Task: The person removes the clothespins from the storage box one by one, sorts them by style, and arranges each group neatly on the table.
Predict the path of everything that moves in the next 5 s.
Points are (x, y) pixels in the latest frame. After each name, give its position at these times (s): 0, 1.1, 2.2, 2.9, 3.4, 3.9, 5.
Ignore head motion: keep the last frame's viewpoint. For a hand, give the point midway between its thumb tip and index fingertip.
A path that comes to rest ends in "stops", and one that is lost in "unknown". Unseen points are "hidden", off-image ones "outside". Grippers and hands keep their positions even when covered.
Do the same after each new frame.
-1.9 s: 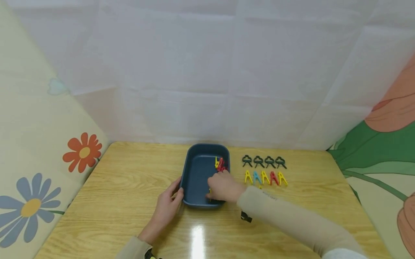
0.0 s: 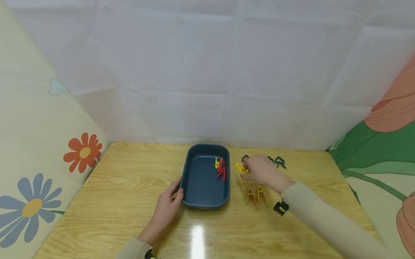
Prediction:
yellow clothespin: (241, 168) (289, 171) (289, 177) stops
right hand: (230, 174) (277, 175) (277, 180) (277, 179) (271, 167) (247, 154) (201, 154)

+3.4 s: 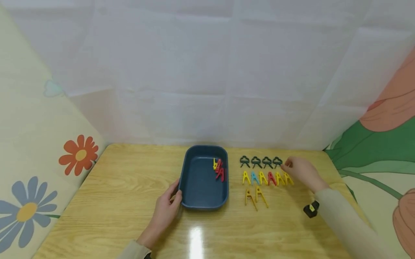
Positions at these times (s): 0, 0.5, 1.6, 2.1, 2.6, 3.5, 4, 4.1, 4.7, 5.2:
yellow clothespin: (215, 164) (215, 164) (215, 164) (213, 166) (211, 169) (205, 167) (202, 164) (202, 164) (209, 155) (233, 154)
right hand: (269, 168) (245, 155) (199, 155) (195, 161) (194, 163) (194, 160) (194, 161) (194, 162) (201, 158) (224, 158)

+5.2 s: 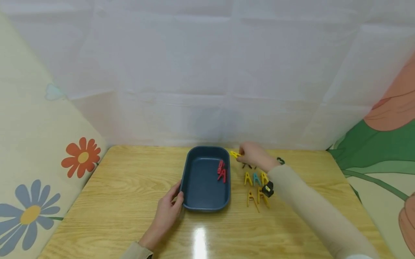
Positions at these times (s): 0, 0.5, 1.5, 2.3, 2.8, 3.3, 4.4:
yellow clothespin: (235, 155) (262, 158) (297, 172) (298, 177) stops
right hand: (225, 159) (251, 162) (286, 176) (286, 180) (285, 181) (285, 174) (236, 154)

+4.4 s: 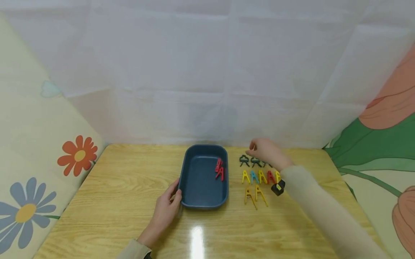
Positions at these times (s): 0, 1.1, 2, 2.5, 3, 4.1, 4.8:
red clothespin: (220, 173) (220, 173) hidden hidden hidden (201, 168) (217, 159)
right hand: (234, 152) (196, 163) (194, 165) (193, 173) (187, 175) (192, 170) (209, 165)

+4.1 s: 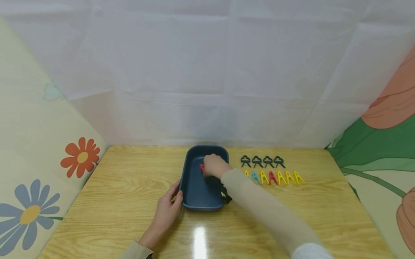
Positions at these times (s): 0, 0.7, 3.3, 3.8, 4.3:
red clothespin: (203, 168) (218, 160) hidden (306, 176) (306, 177)
right hand: (194, 171) (211, 166) unknown

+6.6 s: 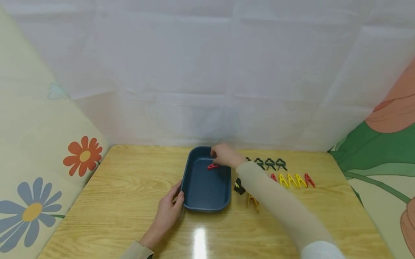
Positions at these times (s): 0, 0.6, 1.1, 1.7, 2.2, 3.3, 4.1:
red clothespin: (213, 166) (212, 167) (211, 167) (210, 167) (209, 165) (250, 152) (297, 164)
right hand: (200, 158) (198, 161) (199, 161) (204, 165) (202, 164) (240, 157) (284, 168)

